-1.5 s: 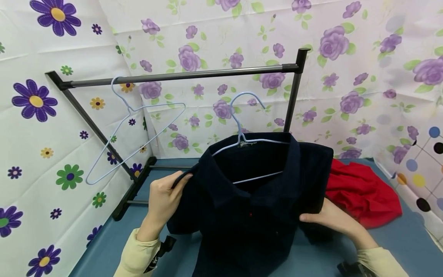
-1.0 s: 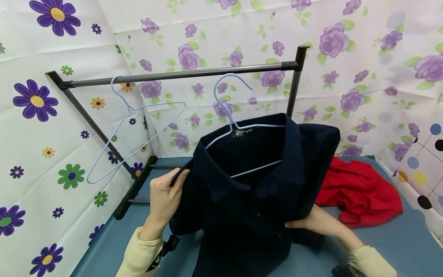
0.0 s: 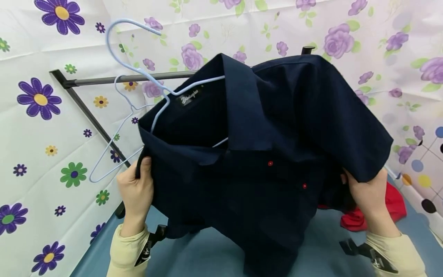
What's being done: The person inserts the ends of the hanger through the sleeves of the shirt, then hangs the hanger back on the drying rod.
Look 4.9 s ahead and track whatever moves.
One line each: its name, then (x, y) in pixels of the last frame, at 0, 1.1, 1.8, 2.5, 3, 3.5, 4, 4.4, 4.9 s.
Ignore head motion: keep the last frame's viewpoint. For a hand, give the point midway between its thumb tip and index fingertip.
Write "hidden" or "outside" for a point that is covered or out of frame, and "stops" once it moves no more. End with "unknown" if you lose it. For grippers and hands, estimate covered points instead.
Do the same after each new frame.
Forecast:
navy button-up shirt: (253, 158) (220, 174) (215, 181) (213, 184) (210, 183) (204, 167) (203, 172) stops
light blue wire hanger: (169, 94) (167, 103) (171, 108) (174, 113) (171, 113) (167, 102) (170, 104) (169, 100) (169, 99)
left hand: (148, 169) (142, 168) (145, 171) (146, 174) (145, 176) (144, 170) (148, 167) (146, 164) (146, 159)
right hand: (341, 163) (281, 157) (275, 173) (273, 200) (270, 189) (255, 155) (249, 166) (248, 169) (248, 171)

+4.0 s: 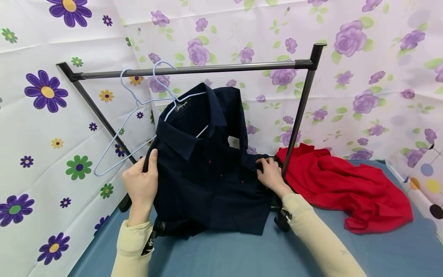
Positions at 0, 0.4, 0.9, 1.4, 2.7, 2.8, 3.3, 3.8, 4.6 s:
navy button-up shirt: (206, 169) (206, 168) (205, 167) (203, 170) (172, 164) (168, 164) (159, 165) stops
light blue wire hanger: (176, 100) (175, 96) (175, 95) (167, 101) (124, 103) (120, 103) (109, 104) (105, 104) (115, 104)
light blue wire hanger: (138, 105) (138, 105) (138, 105) (138, 105) (115, 106) (111, 106) (100, 108) stops
left hand: (152, 164) (151, 160) (150, 155) (145, 157) (110, 156) (107, 156) (94, 156) (90, 156) (99, 151)
right hand: (253, 164) (252, 168) (252, 170) (251, 174) (252, 182) (253, 183) (254, 184) stops

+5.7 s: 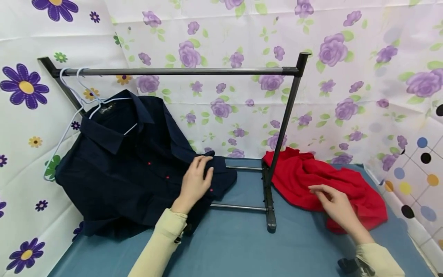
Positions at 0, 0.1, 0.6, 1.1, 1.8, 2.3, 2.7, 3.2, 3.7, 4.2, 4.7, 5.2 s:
red shirt: (327, 180) (327, 180) (327, 180) (327, 180) (321, 185) (322, 184) (324, 183) (323, 187) (319, 193) (319, 203) (318, 211) (315, 211)
left hand: (210, 162) (220, 165) (257, 179) (281, 187) (294, 188) (297, 175) (303, 178) (305, 184) (306, 193) (306, 204) (307, 212) (309, 209)
right hand: (306, 188) (315, 187) (350, 187) (359, 189) (347, 185) (344, 185) (341, 185) (333, 195) (328, 204) (325, 208) (317, 209) (314, 201)

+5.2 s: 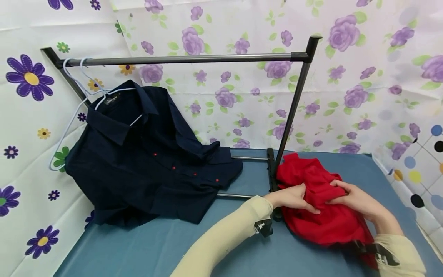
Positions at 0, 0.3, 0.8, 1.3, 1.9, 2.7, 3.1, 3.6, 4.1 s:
red shirt: (323, 202) (326, 196) (323, 167) (301, 156) (261, 181) (250, 208) stops
left hand: (315, 199) (319, 188) (311, 165) (279, 148) (247, 171) (238, 199) (238, 202) (223, 196) (223, 202)
right hand: (321, 192) (324, 180) (326, 160) (304, 172) (268, 191) (258, 209) (261, 212) (262, 213) (258, 219)

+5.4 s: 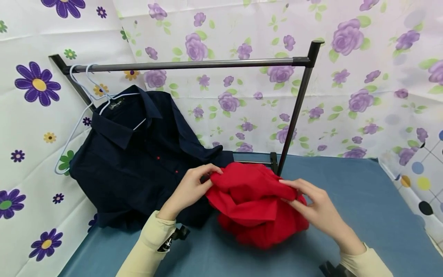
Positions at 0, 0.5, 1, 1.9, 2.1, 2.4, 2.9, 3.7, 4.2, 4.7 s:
red shirt: (255, 202) (263, 189) (260, 201) (258, 211) (257, 211) (258, 211) (259, 211) (256, 211) (261, 198) (265, 196)
left hand: (217, 175) (206, 156) (222, 167) (232, 189) (227, 191) (217, 190) (221, 197) (210, 194) (193, 167) (204, 164)
right hand: (279, 191) (291, 174) (277, 172) (274, 186) (274, 186) (279, 186) (273, 223) (284, 210) (312, 177) (306, 163)

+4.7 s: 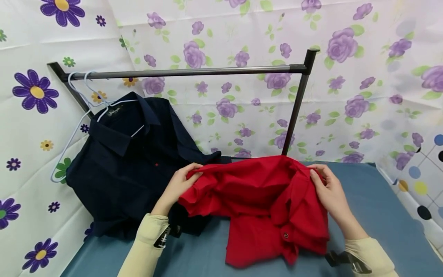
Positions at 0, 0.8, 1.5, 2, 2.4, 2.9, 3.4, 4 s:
red shirt: (264, 202) (267, 215) (263, 213) (261, 214) (262, 213) (274, 209) (278, 194) (259, 213)
left hand: (202, 170) (219, 187) (251, 234) (252, 246) (246, 232) (232, 199) (233, 202) (269, 257)
right hand: (304, 168) (313, 185) (289, 227) (285, 233) (292, 225) (303, 194) (306, 166) (264, 179)

